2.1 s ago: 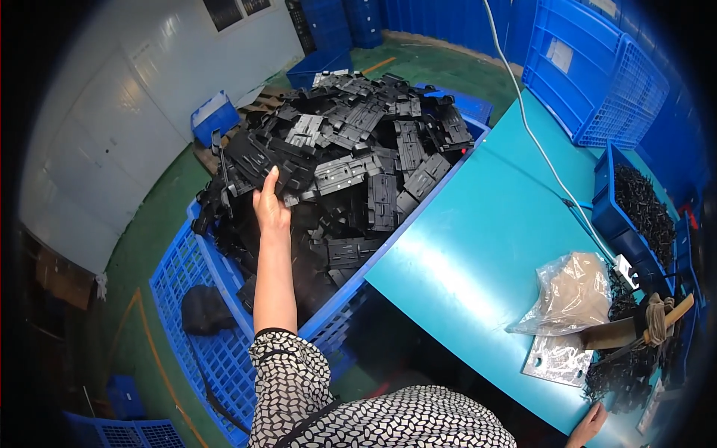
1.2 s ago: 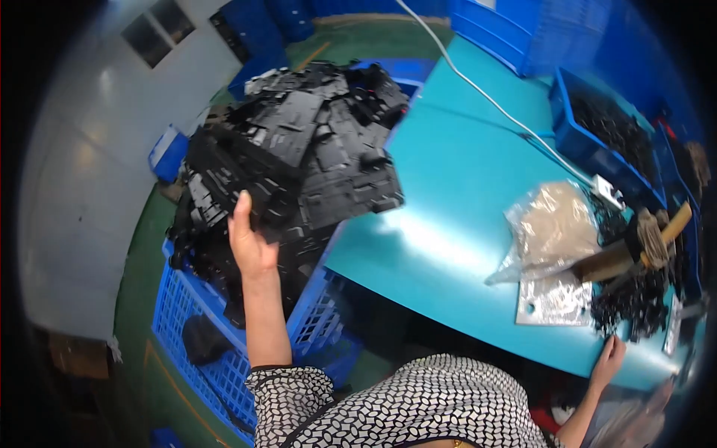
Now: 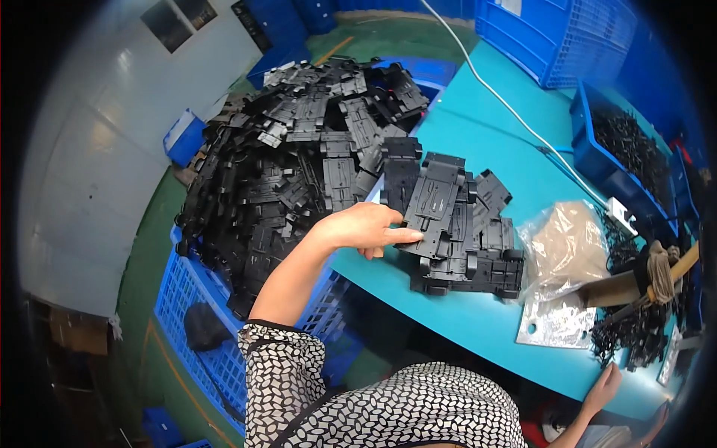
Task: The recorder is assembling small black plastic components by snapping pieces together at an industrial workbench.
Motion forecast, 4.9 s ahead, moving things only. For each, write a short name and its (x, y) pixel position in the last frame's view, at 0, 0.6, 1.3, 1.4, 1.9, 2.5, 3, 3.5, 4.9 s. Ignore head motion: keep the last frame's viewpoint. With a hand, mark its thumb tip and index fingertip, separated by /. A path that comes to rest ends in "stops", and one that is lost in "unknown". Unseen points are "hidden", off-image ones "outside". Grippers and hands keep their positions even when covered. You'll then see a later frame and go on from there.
black plastic chassis plate: (310, 115) (313, 113) (288, 105) (341, 103) (468, 190) stops
bunch of black plastic chassis plates: (339, 177) (339, 177) (339, 177) (339, 177) (339, 177) (350, 169) (353, 169) (351, 174) (298, 180)
left hand: (418, 238)/(391, 240) (311, 126)/(290, 129) (264, 129)/(259, 124) (304, 137)/(302, 128) (336, 151)/(310, 151) (354, 141)/(329, 144) (361, 145)/(338, 146) (360, 149)/(345, 149) (289, 159)/(278, 155)

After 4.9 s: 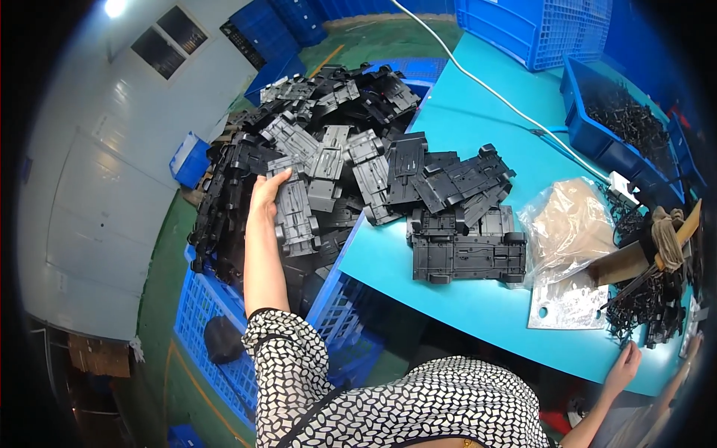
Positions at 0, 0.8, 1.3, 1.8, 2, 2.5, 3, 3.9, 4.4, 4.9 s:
bunch of black plastic chassis plates: (300, 190) (292, 163) (456, 191) (469, 207) (476, 211) (476, 211) (476, 211) (484, 220) (472, 223) (471, 229)
black plastic chassis plate: hidden hidden hidden hidden hidden hidden hidden (498, 187) (474, 184) (479, 190)
black plastic chassis plate: hidden hidden hidden (484, 245) (510, 276) (510, 276) (510, 276) (510, 276) (521, 345) (458, 366)
left hand: (290, 172)/(279, 169) (277, 147)/(287, 147) (460, 164)/(439, 157) (476, 164)/(428, 149) (463, 159)/(429, 144) (379, 172)/(332, 153) (349, 156)/(332, 155) (442, 220)/(477, 186) (417, 217)/(442, 180) (433, 226)/(444, 188)
right hand: (631, 347)/(633, 342) (629, 348)/(632, 343) (630, 347)/(631, 342) (629, 347)/(630, 342) (629, 346)/(631, 341) (627, 348)/(628, 343) (628, 346)/(629, 340) (628, 348)/(629, 343) (631, 352)/(635, 346) (485, 385)/(483, 366)

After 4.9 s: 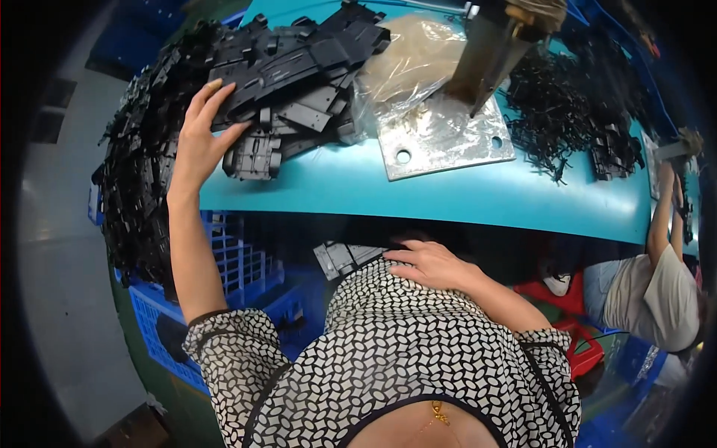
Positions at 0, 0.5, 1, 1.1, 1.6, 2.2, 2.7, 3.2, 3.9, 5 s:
black plastic chassis plate: (353, 258) (364, 247) (374, 236) (371, 248) (366, 257) (386, 289) (431, 288) (418, 242) (445, 240) (438, 250)
small black plastic axle piece: hidden hidden hidden hidden hidden hidden hidden (559, 174) (549, 193) (453, 209)
left hand: (240, 123)/(232, 84) (218, 123)/(204, 102) (314, 254)/(318, 244) (332, 274)/(331, 255) (322, 261)/(330, 259) (371, 324)/(395, 286) (423, 273)/(443, 241) (390, 215)/(411, 188) (431, 220)/(443, 195) (449, 230)/(450, 200)
right hand: (395, 271)/(389, 250) (393, 254)/(402, 239) (399, 245)/(394, 232) (397, 248)/(391, 240) (409, 239)/(396, 255) (426, 260)/(417, 263) (428, 231)/(424, 217) (553, 178)/(561, 168) (571, 186)/(574, 179) (459, 223)/(461, 208)

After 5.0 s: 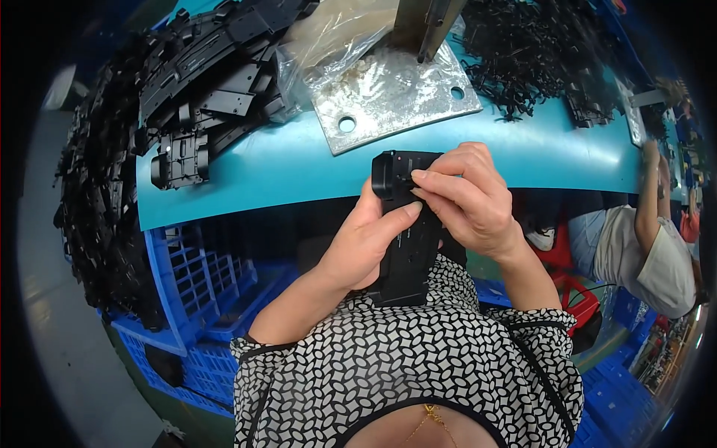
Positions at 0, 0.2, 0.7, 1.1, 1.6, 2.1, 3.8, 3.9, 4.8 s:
black plastic chassis plate: (406, 230) (406, 231) (411, 236) (415, 239) (414, 242) (392, 243) (371, 222) stops
small black plastic axle piece: (414, 179) (417, 179) (419, 185) (424, 182) (423, 189) hidden (398, 146) (398, 147) (407, 152)
left hand: (415, 205)/(411, 169) (417, 207)/(416, 172) (420, 211)/(417, 175) (428, 217)/(420, 174) (427, 218)/(427, 176) (394, 179)/(404, 166) (371, 134)/(391, 146) (370, 135)/(391, 146) (385, 136)/(396, 158)
right hand: (425, 195)/(424, 177) (428, 190)/(428, 174) (427, 198)/(431, 184) (433, 202)/(435, 187) (434, 204)/(437, 193) (431, 206)/(417, 183) (419, 162)/(409, 137) (419, 162)/(409, 137) (424, 166)/(415, 143)

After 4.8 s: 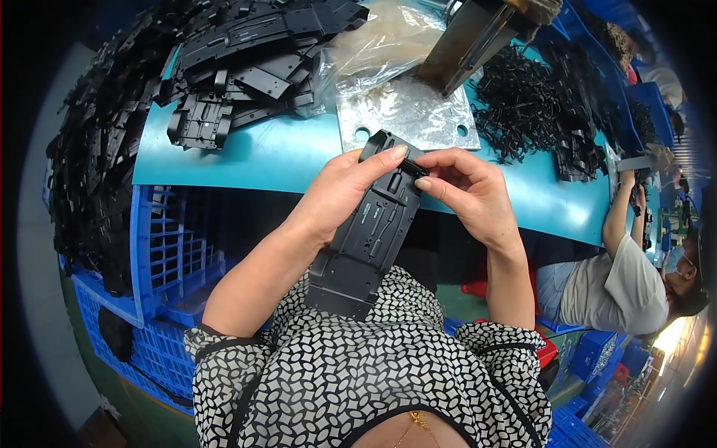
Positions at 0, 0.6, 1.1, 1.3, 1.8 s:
black plastic chassis plate: (370, 226) (367, 229) (372, 217) (370, 216) (362, 209)
small black plastic axle piece: (412, 169) (412, 173) (411, 178) (409, 178) (396, 173)
left hand: (398, 150)/(401, 173) (399, 151)/(402, 175) (394, 172)/(399, 166) (392, 174)/(394, 167) (383, 174)/(381, 161)
right hand: (424, 184)/(420, 164) (421, 188)/(421, 170) (421, 196)/(425, 174) (419, 193)/(423, 177) (410, 191)/(409, 171)

